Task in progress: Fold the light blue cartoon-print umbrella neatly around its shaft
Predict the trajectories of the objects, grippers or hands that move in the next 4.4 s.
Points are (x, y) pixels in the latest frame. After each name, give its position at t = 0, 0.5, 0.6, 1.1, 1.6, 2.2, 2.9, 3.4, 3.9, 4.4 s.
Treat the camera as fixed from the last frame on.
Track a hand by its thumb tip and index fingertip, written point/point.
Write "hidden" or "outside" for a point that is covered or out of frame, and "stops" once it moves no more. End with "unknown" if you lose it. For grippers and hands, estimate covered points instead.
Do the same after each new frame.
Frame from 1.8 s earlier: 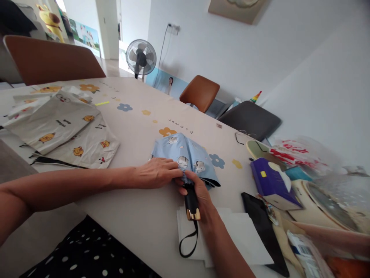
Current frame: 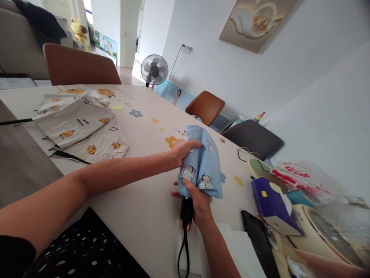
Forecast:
light blue cartoon-print umbrella: (193, 168) (188, 171) (186, 172) (189, 181) (188, 181) (193, 178) (187, 175) (185, 174) (192, 174) (191, 175)
left hand: (204, 145)/(200, 144) (196, 150)/(192, 151) (193, 152)/(189, 153) (211, 177)/(223, 184) (226, 174)/(232, 174) (220, 160)/(229, 163) (154, 165)/(159, 173) (151, 164)/(155, 172) (174, 169)/(182, 161) (204, 154)/(197, 148)
right hand: (184, 179)/(183, 177) (185, 178)/(183, 173) (184, 177)/(181, 174) (186, 177)/(180, 179) (187, 179)/(182, 182) (184, 179)/(179, 180) (194, 176)/(186, 178) (188, 175)/(184, 182) (183, 177)/(180, 187) (183, 177)/(179, 193)

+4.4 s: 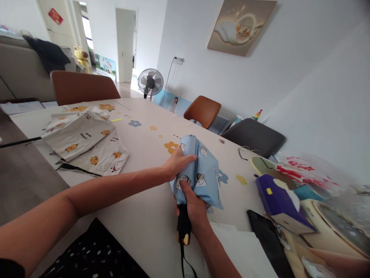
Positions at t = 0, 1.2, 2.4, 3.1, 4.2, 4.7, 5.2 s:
light blue cartoon-print umbrella: (189, 176) (185, 179) (183, 183) (180, 180) (183, 178) (185, 177) (185, 171)
left hand: (199, 155)/(193, 150) (188, 155)/(190, 162) (204, 159)/(208, 166) (145, 163)/(152, 168) (168, 177)/(172, 170) (192, 165)/(191, 165) (187, 160)/(188, 160)
right hand: (181, 179)/(179, 195) (180, 182)/(174, 181) (170, 188)/(173, 191) (188, 174)/(173, 185) (175, 185)/(178, 180) (174, 185)/(177, 175) (176, 185)/(181, 173)

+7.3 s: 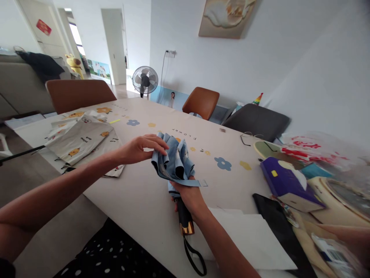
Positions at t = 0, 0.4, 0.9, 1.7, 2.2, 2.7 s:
light blue cartoon-print umbrella: (176, 170) (175, 168) (176, 168) (184, 166) (186, 164) (181, 165)
left hand: (157, 153)/(167, 156) (149, 156)/(158, 155) (145, 161)/(149, 164) (178, 172)/(186, 169) (178, 168)/(181, 166) (165, 160)/(168, 159)
right hand: (170, 178)/(176, 171) (170, 176)/(175, 174) (170, 176)/(173, 178) (181, 170)/(178, 176) (181, 171)/(178, 177) unknown

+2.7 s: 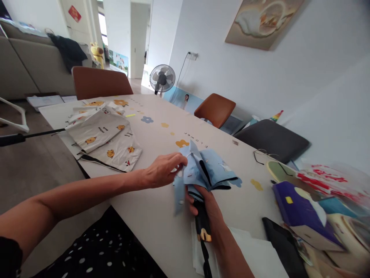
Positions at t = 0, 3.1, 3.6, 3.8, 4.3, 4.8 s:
light blue cartoon-print umbrella: (198, 175) (179, 181) (183, 194) (183, 195) (203, 179) (215, 156)
left hand: (182, 167)/(185, 166) (187, 149)/(190, 155) (194, 164)/(197, 176) (196, 165)/(198, 179) (225, 160)/(220, 162) (235, 128)/(232, 135)

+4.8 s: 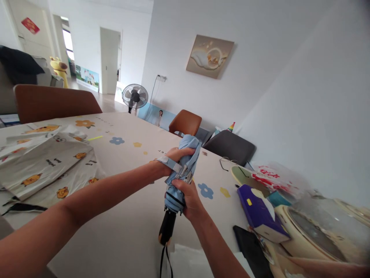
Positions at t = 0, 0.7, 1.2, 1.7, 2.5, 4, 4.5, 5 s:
light blue cartoon-print umbrella: (180, 178) (182, 180) (187, 166) (187, 172) (183, 169) (183, 169) (185, 168) (190, 169)
left hand: (194, 149)/(193, 155) (196, 150)/(194, 156) (210, 155)/(206, 136) (209, 169)/(217, 148) (204, 156)/(204, 148) (199, 146)/(196, 147) (204, 161)/(205, 146) (198, 128)/(218, 153)
right hand: (171, 181)/(174, 187) (180, 183)/(175, 181) (169, 187)/(175, 178) (165, 188)/(172, 176) (166, 185)/(176, 174) (174, 182)/(176, 176) (169, 180)/(178, 171) (171, 181)/(176, 176)

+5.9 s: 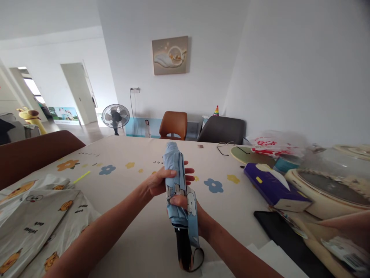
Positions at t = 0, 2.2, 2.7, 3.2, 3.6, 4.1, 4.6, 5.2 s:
light blue cartoon-print umbrella: (176, 189) (177, 191) (173, 194) (168, 193) (167, 197) (164, 200) (163, 196) (166, 193)
left hand: (176, 171)/(188, 164) (170, 156)/(179, 157) (170, 157)/(173, 159) (172, 159)/(168, 160) (171, 157)/(170, 162) (167, 157)/(169, 161) (162, 153)/(164, 155) (165, 156)/(161, 160)
right hand: (172, 199)/(173, 199) (178, 190)/(166, 192) (177, 194)/(161, 198) (167, 195)/(167, 192) (161, 196)/(165, 190) (169, 188)/(166, 197) (179, 181)/(176, 197) (159, 201)/(167, 187)

